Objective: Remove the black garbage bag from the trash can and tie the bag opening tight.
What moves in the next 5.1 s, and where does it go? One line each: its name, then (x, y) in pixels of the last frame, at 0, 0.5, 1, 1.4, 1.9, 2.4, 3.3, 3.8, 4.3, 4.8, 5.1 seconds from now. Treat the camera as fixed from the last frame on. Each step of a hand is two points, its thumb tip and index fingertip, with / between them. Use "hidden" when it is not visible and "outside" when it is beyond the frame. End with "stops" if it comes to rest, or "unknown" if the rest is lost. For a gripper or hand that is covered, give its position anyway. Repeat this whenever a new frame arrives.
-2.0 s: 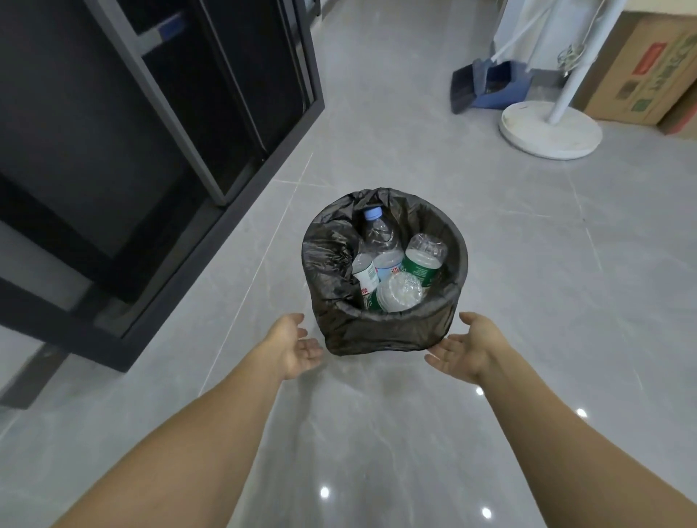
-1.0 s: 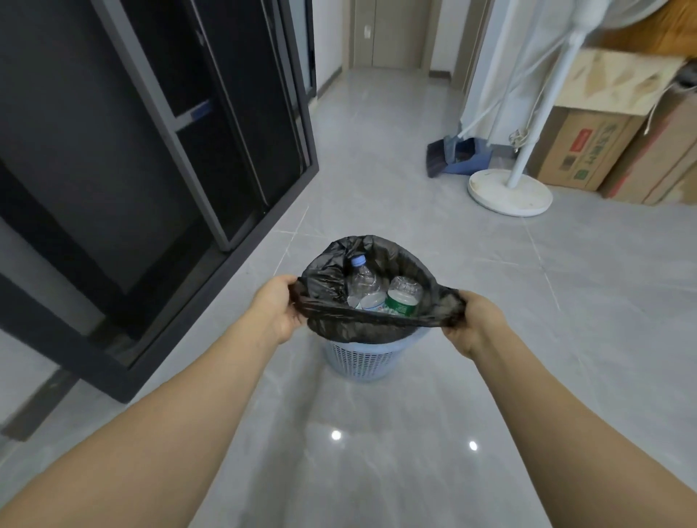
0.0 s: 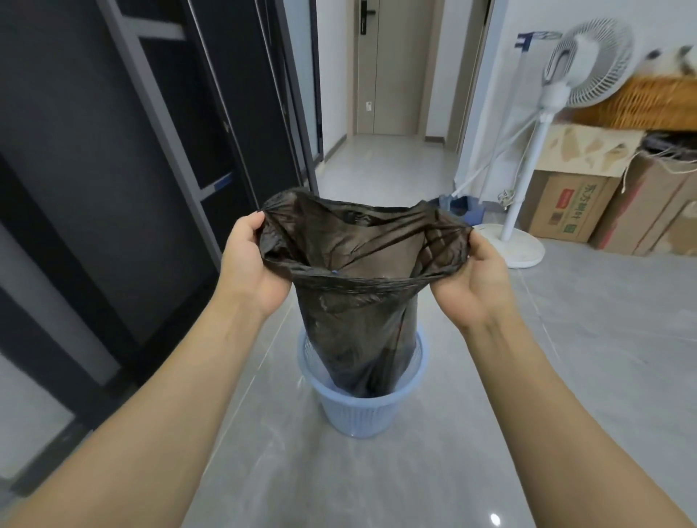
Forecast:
black garbage bag with plastic bottles: (362, 294) (444, 278) (527, 395) (522, 450) (515, 493) (506, 508) outside outside (484, 447) outside (503, 473)
left hand: (271, 216)/(295, 205) (364, 148)/(403, 145) (483, 284)/(490, 294) (472, 351)/(454, 375) (454, 462)/(438, 453) (470, 506)/(450, 486) (423, 498)/(419, 480) outside (410, 462)/(422, 468) (435, 510)/(428, 507) (445, 439)/(440, 450)
right hand: (460, 231)/(431, 215) (605, 155)/(543, 141) (643, 300)/(622, 307) (636, 371)/(642, 384) (582, 387)/(591, 366) (510, 444)/(484, 376) (544, 466)/(547, 466) (580, 501)/(580, 515) (575, 444)/(573, 449) (600, 526)/(614, 503) (581, 428)/(628, 437)

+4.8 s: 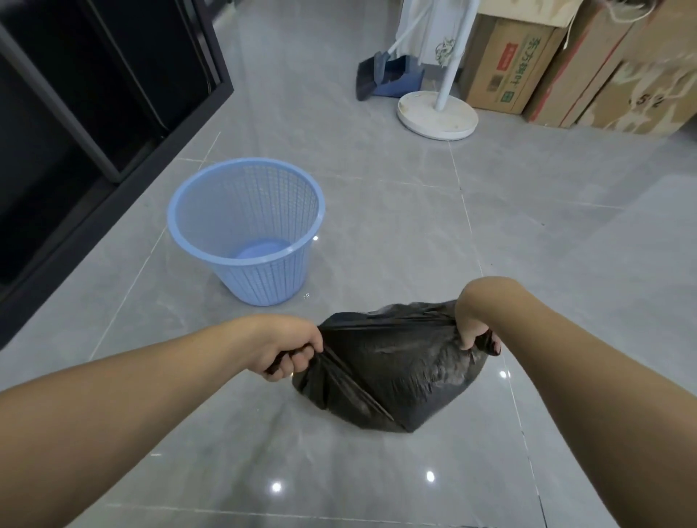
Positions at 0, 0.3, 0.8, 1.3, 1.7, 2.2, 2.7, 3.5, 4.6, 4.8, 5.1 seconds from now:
black garbage bag with plastic bottles: (387, 365) (383, 313) (364, 326) (370, 322) (406, 320) (397, 328) (393, 333) (378, 351) (324, 362) (335, 360) (342, 357)
left hand: (318, 353)/(307, 349) (328, 290)/(318, 298) (302, 294)/(300, 285) (309, 289)/(316, 283) (364, 299)/(362, 307) (343, 317)/(334, 322) (304, 314)/(292, 322) (336, 276)/(328, 296) (314, 257)/(313, 277) (321, 255)/(322, 274) (324, 257)/(329, 278)
right hand: (461, 345)/(478, 327) (457, 265)/(495, 266) (424, 258)/(449, 275) (415, 297)/(425, 343) (458, 232)/(443, 219) (381, 264)/(369, 251) (361, 290)/(347, 287) (351, 344)/(348, 342) (345, 313)/(339, 316) (348, 309)/(345, 320) (365, 279)/(362, 276)

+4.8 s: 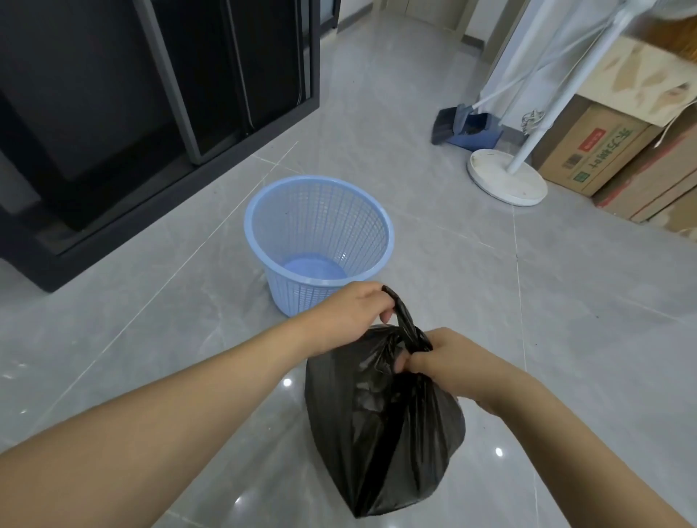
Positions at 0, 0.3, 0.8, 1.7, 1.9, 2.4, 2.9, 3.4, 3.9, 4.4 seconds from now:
black garbage bag with plastic bottles: (381, 414) (387, 411) (385, 412) (407, 412) (406, 406) (409, 404) (417, 410) (406, 409) (406, 412) (401, 413)
left hand: (392, 300)/(388, 319) (390, 300)/(390, 323) (404, 370)/(403, 370) (432, 376)/(403, 380) (411, 386)/(392, 393) (388, 367)/(376, 380) (397, 352)/(401, 363) (379, 405)/(371, 398) (391, 396)/(373, 410) (377, 385)/(354, 404)
right hand: (405, 363)/(399, 374) (431, 337)/(430, 334) (423, 345)/(419, 346) (450, 375)/(433, 379) (450, 382)/(431, 384) (469, 374)/(456, 362) (436, 356)/(476, 381) (452, 368)/(477, 399) (429, 396)/(448, 402) (446, 385)/(472, 410)

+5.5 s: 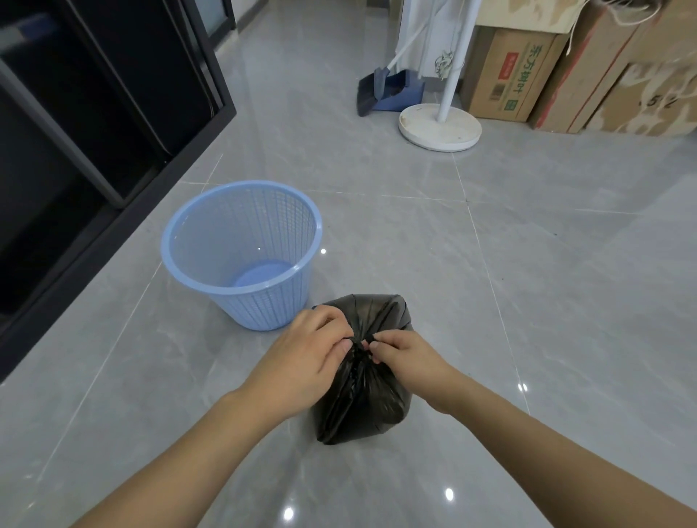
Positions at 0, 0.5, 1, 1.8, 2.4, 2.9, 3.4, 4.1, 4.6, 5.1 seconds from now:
black garbage bag with plastic bottles: (363, 372) (350, 386) (354, 383) (370, 382) (389, 387) (390, 388) (394, 402) (391, 409) (386, 396) (379, 407)
left hand: (348, 340)/(351, 343) (348, 326)/(350, 334) (332, 315)/(333, 329) (336, 321)/(347, 327) (370, 323)/(380, 335) (364, 314)/(373, 324) (376, 322)/(379, 317) (373, 355)/(376, 361) (370, 344)/(371, 352) (359, 342)/(366, 340)
right hand: (370, 341)/(369, 363) (337, 363)/(361, 368) (360, 352)/(372, 358) (386, 354)/(396, 354) (404, 344)/(410, 344) (413, 350)/(394, 331) (402, 350)/(397, 345) (394, 347)/(393, 351) (398, 341)/(392, 333) (409, 352)/(394, 357)

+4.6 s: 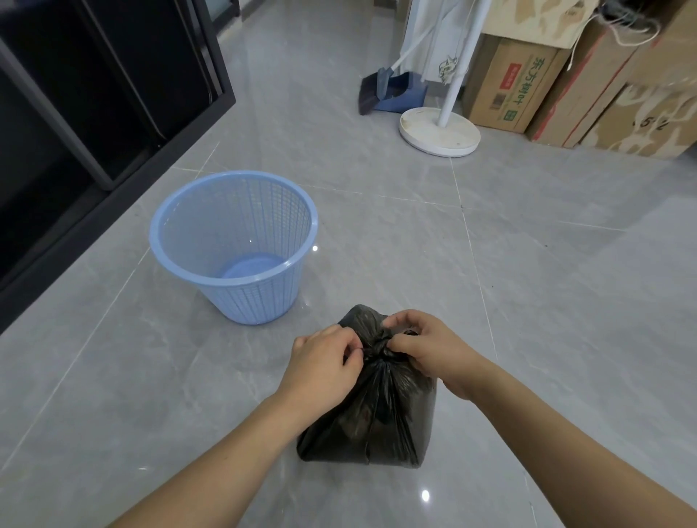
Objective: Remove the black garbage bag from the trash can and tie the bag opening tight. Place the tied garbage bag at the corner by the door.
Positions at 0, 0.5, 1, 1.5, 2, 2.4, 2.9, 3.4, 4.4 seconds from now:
black garbage bag with plastic bottles: (372, 397) (365, 407) (365, 411) (364, 410) (361, 407) (361, 409) (369, 401) (421, 210) hidden
left hand: (359, 345)/(360, 352) (348, 342)/(355, 340) (378, 371)/(365, 379) (349, 357)/(361, 355) (324, 361)/(324, 378) (338, 351)/(337, 348) (345, 348)/(351, 353) (386, 128)/(403, 135) unknown
right hand: (388, 342)/(382, 334) (398, 354)/(383, 359) (405, 353)/(388, 342) (392, 340)/(404, 365) (405, 335)/(431, 365) (390, 370)/(390, 359) (391, 342)/(394, 354) (465, 113)/(466, 134) unknown

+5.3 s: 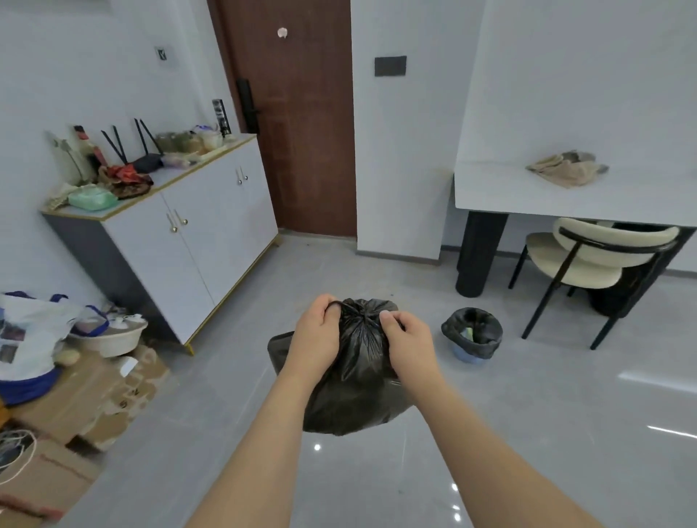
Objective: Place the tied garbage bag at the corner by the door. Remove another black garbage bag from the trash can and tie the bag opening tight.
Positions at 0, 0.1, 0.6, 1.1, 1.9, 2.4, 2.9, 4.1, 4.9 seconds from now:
black garbage bag with plastic bottles: (353, 370) (369, 337) (391, 225) (378, 190) (364, 221) (365, 257) (370, 263) (370, 263) hidden
left hand: (335, 302)/(342, 316) (353, 275)/(359, 285) (376, 187)/(381, 191) (370, 162)/(374, 165) (362, 201)/(363, 204) (363, 243)/(363, 246) (367, 226)/(367, 224) (422, 116)/(426, 111) (521, 173)/(535, 168)
right hand: (382, 312)/(374, 327) (394, 281)/(386, 296) (403, 187)/(399, 194) (391, 163)/(388, 170) (372, 207)/(370, 210) (371, 249)/(369, 251) (375, 230)/(377, 229) (442, 127)/(453, 123) (532, 198)/(553, 200)

